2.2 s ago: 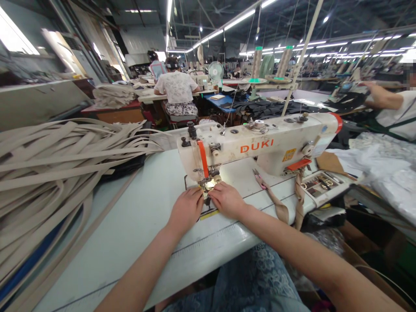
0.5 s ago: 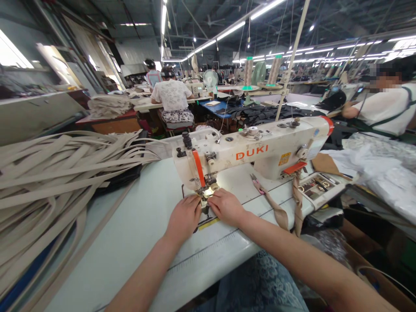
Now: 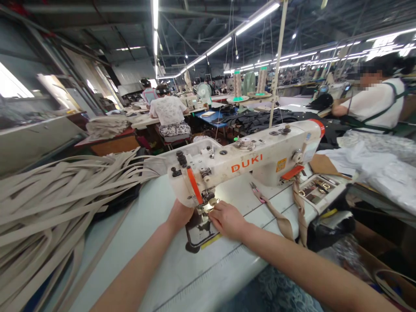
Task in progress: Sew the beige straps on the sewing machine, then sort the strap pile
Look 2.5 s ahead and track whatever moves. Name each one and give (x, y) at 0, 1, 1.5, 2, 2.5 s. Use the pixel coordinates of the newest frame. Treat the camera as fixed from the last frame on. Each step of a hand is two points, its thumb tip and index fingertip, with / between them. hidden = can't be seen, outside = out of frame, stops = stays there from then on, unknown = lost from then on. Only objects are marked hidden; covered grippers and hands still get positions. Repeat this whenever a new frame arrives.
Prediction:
beige strap: (205, 210) (196, 217) stops
left hand: (194, 198)/(199, 200) (193, 223)/(203, 219) (195, 223)/(205, 219) (194, 220)/(203, 216) (194, 219)/(202, 216)

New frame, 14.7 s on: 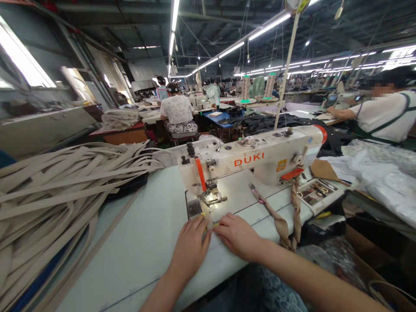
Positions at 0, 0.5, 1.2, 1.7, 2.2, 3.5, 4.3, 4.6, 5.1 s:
beige strap: (208, 220) (206, 210) (205, 205) (205, 206) (205, 206) (207, 203) (208, 200) (193, 211) (165, 216)
left hand: (209, 229)/(209, 222) (203, 219)/(206, 215) (203, 211)/(205, 206) (202, 210)/(205, 205) (201, 209)/(206, 205) (201, 208)/(205, 204) (198, 189)/(202, 191) (186, 216)/(188, 213) (201, 208)/(203, 209)
right hand: (217, 235)/(217, 235) (211, 218)/(211, 218) (210, 213)/(208, 211) (210, 212)/(212, 214) (210, 211)/(211, 214) (214, 204)/(213, 207) (214, 203)/(214, 208) (213, 203)/(214, 208) (231, 200)/(229, 203)

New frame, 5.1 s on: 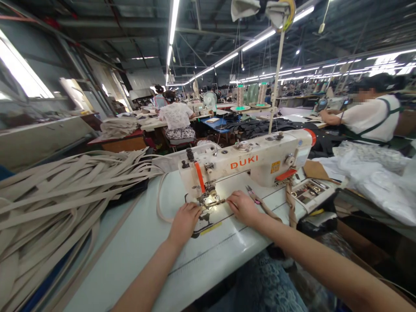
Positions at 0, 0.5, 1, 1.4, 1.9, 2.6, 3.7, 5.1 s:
pink thread snips with fabric tether: (253, 195) (251, 194) (245, 194) (245, 197) (220, 212) (200, 209) (249, 185) (249, 185)
right hand: (229, 202)/(227, 204) (252, 199)/(254, 197) (251, 198)/(250, 198) (255, 199)/(251, 198) (234, 216)/(231, 215) (206, 214)/(213, 215) (241, 198)/(238, 189) (208, 214)/(208, 214)

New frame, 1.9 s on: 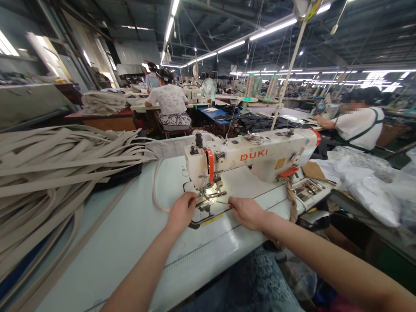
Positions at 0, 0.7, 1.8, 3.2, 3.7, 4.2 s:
pink thread snips with fabric tether: (226, 204) (209, 200) (267, 178) stops
right hand: (235, 209)/(231, 208) (206, 205)/(212, 207) (242, 191)/(239, 183) (208, 205)/(207, 205) stops

